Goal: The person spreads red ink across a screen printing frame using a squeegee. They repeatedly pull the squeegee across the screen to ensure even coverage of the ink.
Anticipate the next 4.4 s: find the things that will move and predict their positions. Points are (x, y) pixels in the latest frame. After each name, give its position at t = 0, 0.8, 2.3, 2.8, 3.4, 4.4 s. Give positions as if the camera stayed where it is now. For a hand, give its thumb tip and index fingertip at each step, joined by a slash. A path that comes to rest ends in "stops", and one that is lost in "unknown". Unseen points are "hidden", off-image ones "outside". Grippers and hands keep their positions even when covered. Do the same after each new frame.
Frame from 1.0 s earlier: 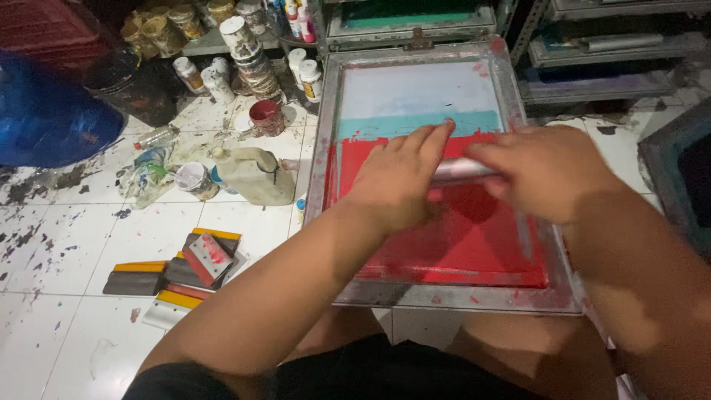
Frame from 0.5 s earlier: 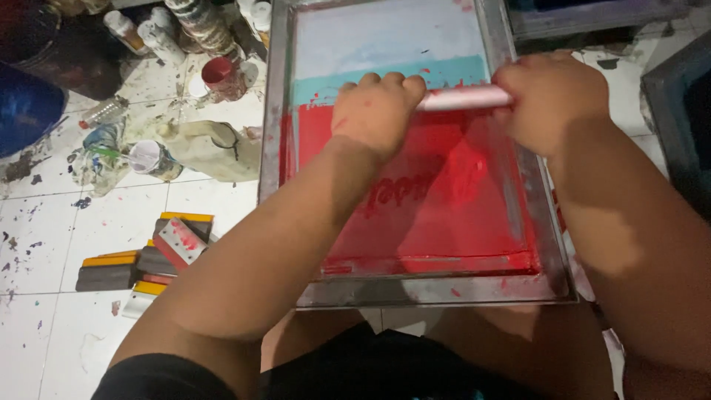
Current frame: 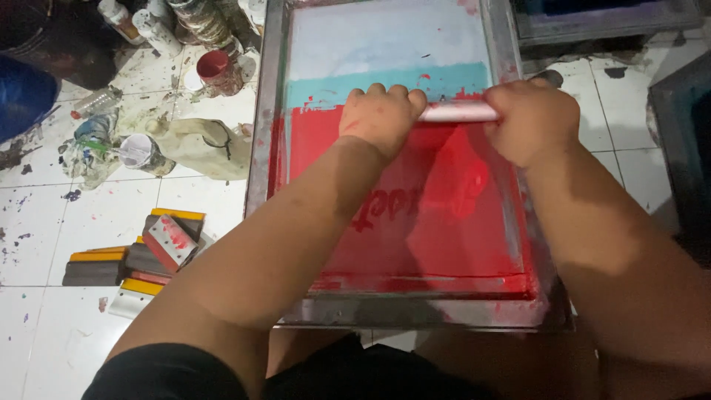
ink-stained metal squeegee with yellow blade: (453, 113) (453, 178) (430, 124) (445, 233) (419, 121) (431, 277)
left hand: (377, 136)/(407, 104) (386, 191)/(410, 173) (362, 137)/(384, 123) (366, 252)/(389, 241) (341, 143)/(362, 124) (348, 299)/(377, 273)
right hand: (496, 125)/(493, 109) (498, 195)/(500, 177) (476, 134)/(474, 121) (506, 252)/(510, 248) (473, 137)/(463, 113) (485, 299)/(485, 274)

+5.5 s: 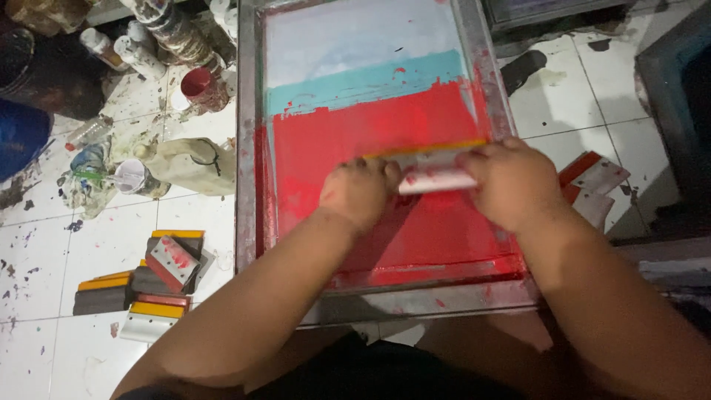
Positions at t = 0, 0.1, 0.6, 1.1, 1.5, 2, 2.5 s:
ink-stained metal squeegee with yellow blade: (433, 170) (436, 196) (447, 271) (513, 206) (587, 188) (635, 192) (584, 234)
screen printing frame with red ink: (378, 128) (378, 128) (378, 128) (378, 128) (374, 128) (381, 128) (372, 143)
left hand: (376, 185)/(386, 174) (381, 206)/(388, 193) (381, 285)/(393, 264) (311, 274)/(286, 231) (254, 260)/(234, 241) (259, 254)/(235, 240) (257, 256)/(248, 263)
right hand: (472, 189)/(465, 169) (478, 215)/(471, 194) (490, 302)/(486, 282) (532, 263)/(506, 233) (568, 244)/(576, 202) (653, 250)/(607, 212) (605, 225)/(590, 234)

